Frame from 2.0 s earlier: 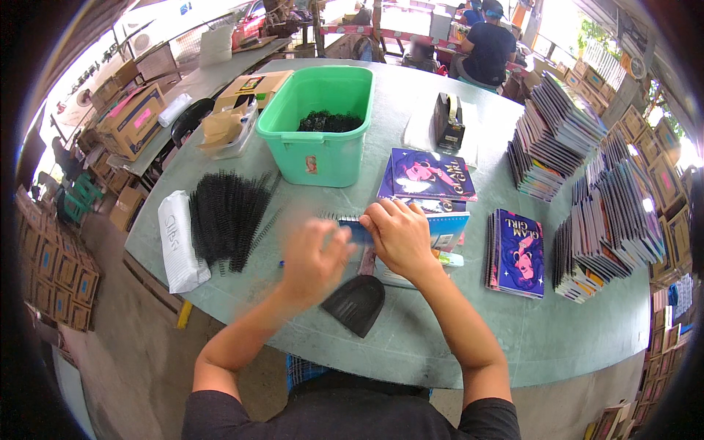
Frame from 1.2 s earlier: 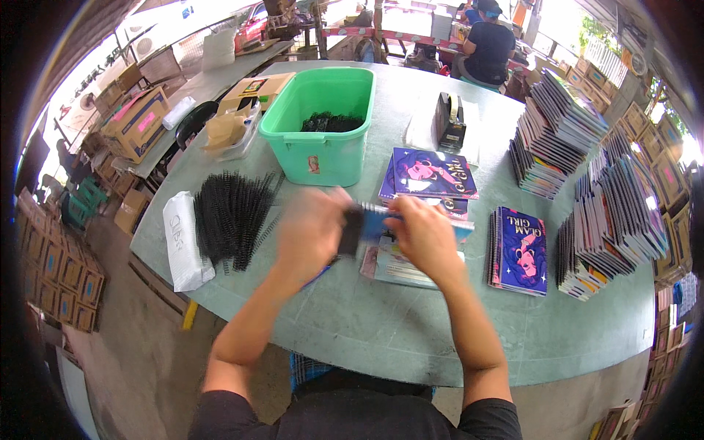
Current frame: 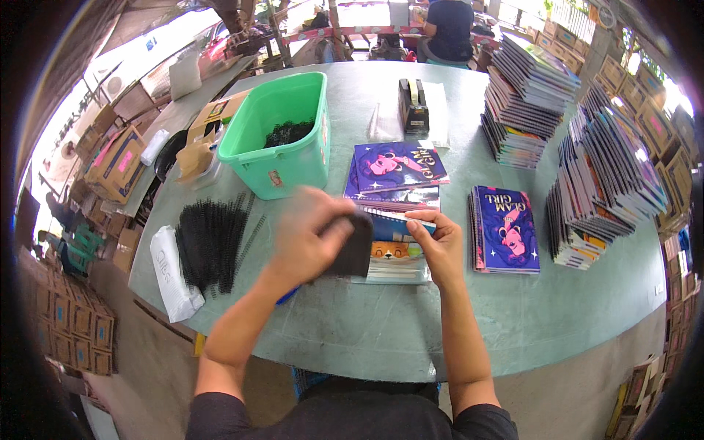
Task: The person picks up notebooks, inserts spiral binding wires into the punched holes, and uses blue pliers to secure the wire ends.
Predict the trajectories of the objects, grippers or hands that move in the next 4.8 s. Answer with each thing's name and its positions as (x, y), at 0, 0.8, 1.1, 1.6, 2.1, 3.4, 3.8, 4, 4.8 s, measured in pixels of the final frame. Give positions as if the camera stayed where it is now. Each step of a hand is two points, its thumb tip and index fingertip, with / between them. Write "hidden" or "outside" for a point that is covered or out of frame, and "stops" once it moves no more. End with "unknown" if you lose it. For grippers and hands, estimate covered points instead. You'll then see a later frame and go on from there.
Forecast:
black rubber pad: (351, 246) (380, 256) (378, 219) (387, 320) stops
blue-handled pliers: (287, 296) (287, 296) (287, 296) (287, 296) (287, 296) (283, 235) (285, 253) (287, 255) (298, 257)
Glam Girl notebook: (391, 227) (403, 227) (419, 232) (355, 234) (341, 227) (375, 226) (391, 228) (390, 230) (534, 162)
black spiral wire: (374, 211) (345, 204) (346, 211) (348, 222) (347, 211) (393, 208) (398, 217) (398, 217) hidden
left hand: (339, 220)/(338, 201) (365, 233)/(370, 217) (369, 213)/(371, 195) (396, 280)/(402, 266) (417, 232)/(423, 217) (300, 240)/(305, 236) (301, 234)/(314, 253) (303, 235)/(315, 243) (305, 262)/(307, 256)
right hand: (407, 222)/(405, 216) (423, 216)/(410, 219) (434, 212)/(407, 219) (405, 226)/(401, 217) (415, 235)/(410, 222) (321, 212)/(300, 208) (318, 214)/(319, 206) (318, 215)/(319, 206) (513, 186)/(517, 176)

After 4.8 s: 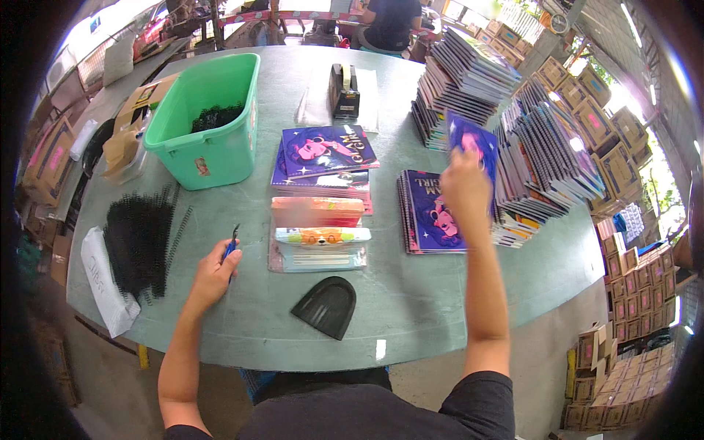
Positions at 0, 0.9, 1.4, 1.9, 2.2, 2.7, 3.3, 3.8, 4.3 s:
blue-handled pliers: (231, 247) (240, 267) (237, 267) (224, 280) stops
Glam Girl notebook: (473, 148) (437, 209) stops
stack of unbound notebooks: (328, 150) (328, 150) (327, 150) (295, 154) (310, 205) (323, 200) stops
black spiral wire: hidden hidden hidden hidden (168, 245) (175, 241) (130, 244) (220, 224) (219, 278)
left hand: (238, 253)/(238, 247) (254, 279)/(238, 259) (257, 278)/(238, 256) (276, 183)/(267, 156) (272, 203)/(268, 176) (182, 264)/(176, 262) (148, 235)/(139, 227) (237, 219)/(242, 215) (240, 206)/(250, 234)
right hand: (448, 171)/(452, 162) (306, 198)/(277, 169) (316, 177)/(294, 161) (374, 164)/(406, 119) (374, 209)/(376, 192) (319, 190)/(321, 161) (270, 230)/(274, 223) (256, 209)/(261, 197) (261, 217)/(259, 205)

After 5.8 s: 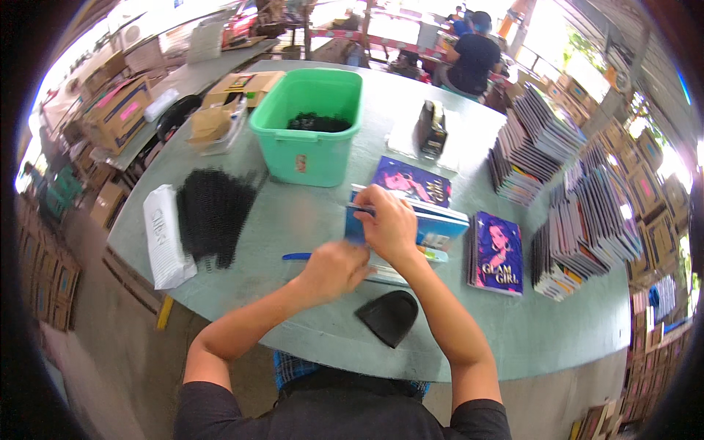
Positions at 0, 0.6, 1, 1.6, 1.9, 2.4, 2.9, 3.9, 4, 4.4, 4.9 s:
black rubber pad: (389, 317) (388, 314) (367, 245) (340, 205) (369, 222) (375, 209) (390, 207) (423, 255) (403, 318) (396, 310) (396, 310)
Glam Girl notebook: (380, 228) (381, 225) (397, 225) (390, 232) (396, 232) (412, 231) (423, 233) (369, 222) (387, 229) (376, 227) (401, 232)
black spiral wire: (350, 206) (360, 219) (334, 207) (376, 221) (297, 196) (425, 218) (409, 212) (381, 202) (404, 222) (392, 216) (407, 223)
left hand: (367, 266)/(357, 256) (384, 301)/(386, 274) (345, 237)/(345, 214) (340, 211)/(347, 192) (361, 222)/(368, 202) (367, 207)/(371, 187) (384, 217)/(398, 201) (420, 251)/(428, 238) (415, 281)/(425, 269) (443, 246)/(450, 236) (372, 275)/(380, 254)
right hand: (356, 211)/(362, 200) (417, 228)/(408, 212) (409, 222)/(410, 215) (404, 228)/(405, 226) (405, 227)/(404, 222) (437, 232)/(436, 228) (434, 230)/(431, 225) (451, 226)/(430, 225) (444, 230)/(430, 226) (431, 244)/(428, 238) (436, 245)/(437, 226)

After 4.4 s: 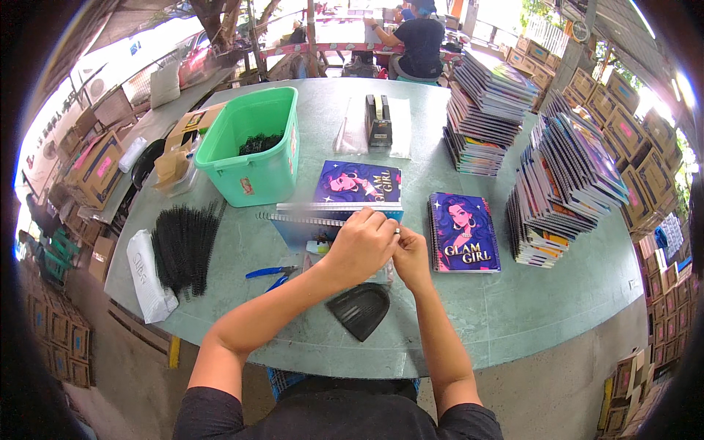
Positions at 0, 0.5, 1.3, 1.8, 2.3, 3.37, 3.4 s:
blue-handled pliers: (273, 275) (273, 275) (271, 240) (268, 237) (275, 235) (269, 277) (272, 277)
Glam Girl notebook: (319, 232) (345, 233) (352, 225) (353, 227) (362, 227) (471, 224) (469, 232)
black spiral wire: (313, 220) (336, 224) (361, 216) (358, 218) (366, 222) hidden hidden
left hand: (387, 239)/(393, 227) (327, 280)/(330, 258) (280, 249)/(284, 244) (278, 241)/(274, 242) (284, 242)/(278, 244) (270, 281)/(262, 270) (269, 280)/(261, 270)
right hand: (384, 239)/(380, 233) (383, 239)/(381, 220) (289, 223)/(271, 220) (286, 224)/(273, 219) (283, 218)/(284, 204) (502, 236)/(494, 224) (497, 240)/(493, 226)

